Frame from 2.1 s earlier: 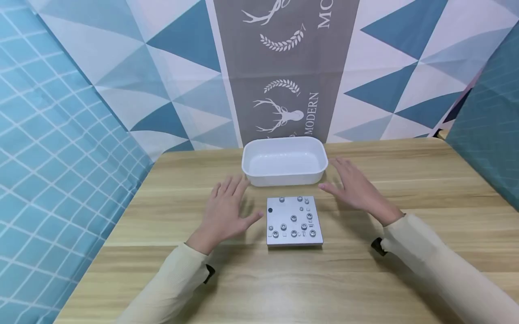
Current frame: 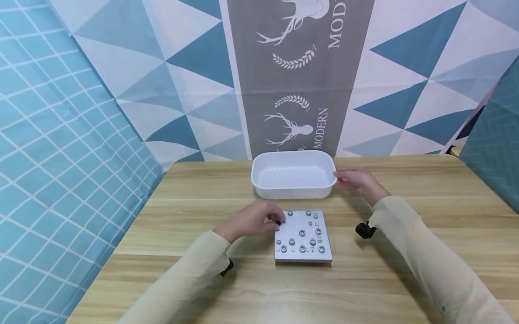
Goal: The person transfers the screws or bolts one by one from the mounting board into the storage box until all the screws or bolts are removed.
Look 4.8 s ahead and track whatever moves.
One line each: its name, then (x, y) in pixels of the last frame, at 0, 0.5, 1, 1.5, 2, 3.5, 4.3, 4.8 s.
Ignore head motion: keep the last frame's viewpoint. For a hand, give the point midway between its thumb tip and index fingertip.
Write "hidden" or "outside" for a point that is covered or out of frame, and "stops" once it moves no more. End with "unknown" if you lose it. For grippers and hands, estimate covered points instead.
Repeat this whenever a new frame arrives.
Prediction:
black bolt: (278, 223) (280, 223) (279, 223) (279, 223) (280, 223) (282, 212) (280, 192) (275, 177)
left hand: (277, 226) (278, 227) (278, 227) (278, 227) (278, 227) (279, 215) (275, 193) (269, 175)

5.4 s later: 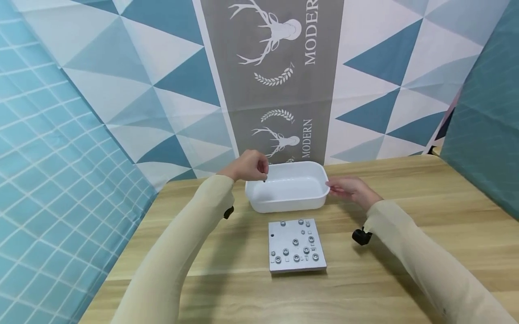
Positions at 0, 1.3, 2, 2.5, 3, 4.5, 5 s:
black bolt: (264, 180) (272, 181) (278, 180) (283, 196) stops
left hand: (259, 175) (269, 177) (276, 176) (276, 176) (269, 185) (273, 254) (269, 259)

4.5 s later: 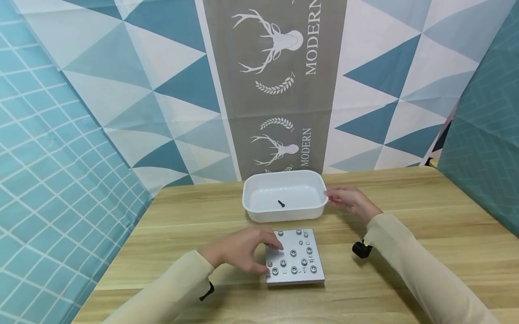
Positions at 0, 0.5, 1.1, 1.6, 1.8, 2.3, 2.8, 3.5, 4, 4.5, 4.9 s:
small silver bolt: (270, 264) (270, 264) (270, 264) (270, 264) (270, 263) (270, 264) (270, 262) (269, 257) (267, 247) (268, 240) (269, 233)
left hand: (271, 263) (267, 269) (268, 270) (266, 268) (266, 268) (266, 270) (265, 267) (263, 259) (260, 250) (262, 241) (263, 234)

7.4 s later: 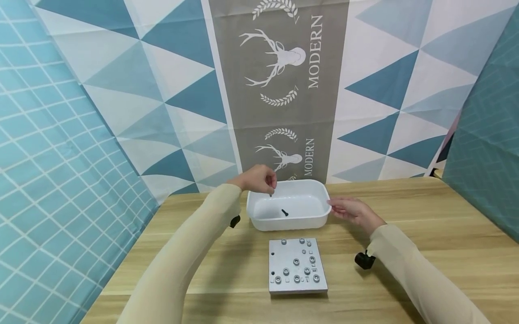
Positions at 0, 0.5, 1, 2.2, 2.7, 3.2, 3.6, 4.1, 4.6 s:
small silver bolt: (271, 193) (274, 186) (279, 184) (282, 198) stops
left hand: (268, 191) (271, 183) (275, 180) (277, 198) (280, 218) (283, 242) (287, 255) (291, 264) (294, 266)

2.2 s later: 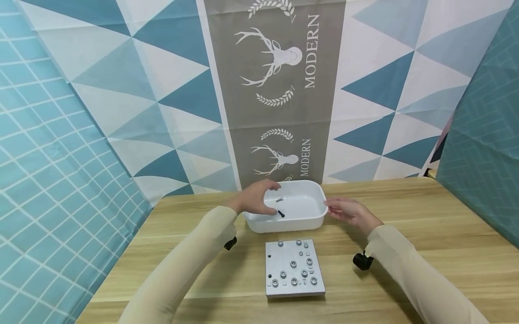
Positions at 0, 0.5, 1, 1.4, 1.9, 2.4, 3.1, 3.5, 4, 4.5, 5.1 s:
large silver bolt: (293, 264) (293, 264) (293, 264) (293, 264) (293, 264) (293, 263) (294, 262) (293, 261) (292, 259) (290, 255) (285, 248)
left hand: (274, 200) (277, 219) (280, 245) (285, 258) (288, 267) (291, 269) (291, 269) (290, 265) (288, 263) (285, 259) (281, 251)

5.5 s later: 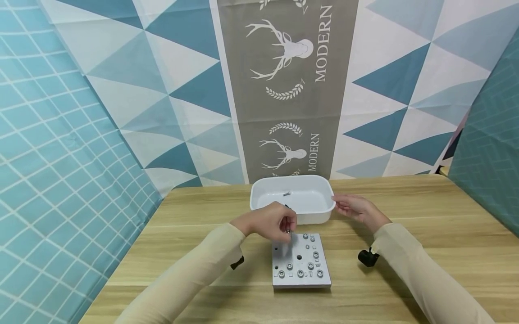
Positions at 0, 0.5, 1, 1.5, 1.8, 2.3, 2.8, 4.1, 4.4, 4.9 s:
large silver bolt: (289, 233) (286, 227) (285, 223) (281, 213) (281, 206) (281, 194) (281, 188) (287, 188) (287, 192) (293, 205)
left hand: (285, 236) (281, 229) (280, 226) (276, 217) (276, 209) (275, 196) (276, 185) (282, 185) (283, 189) (290, 189)

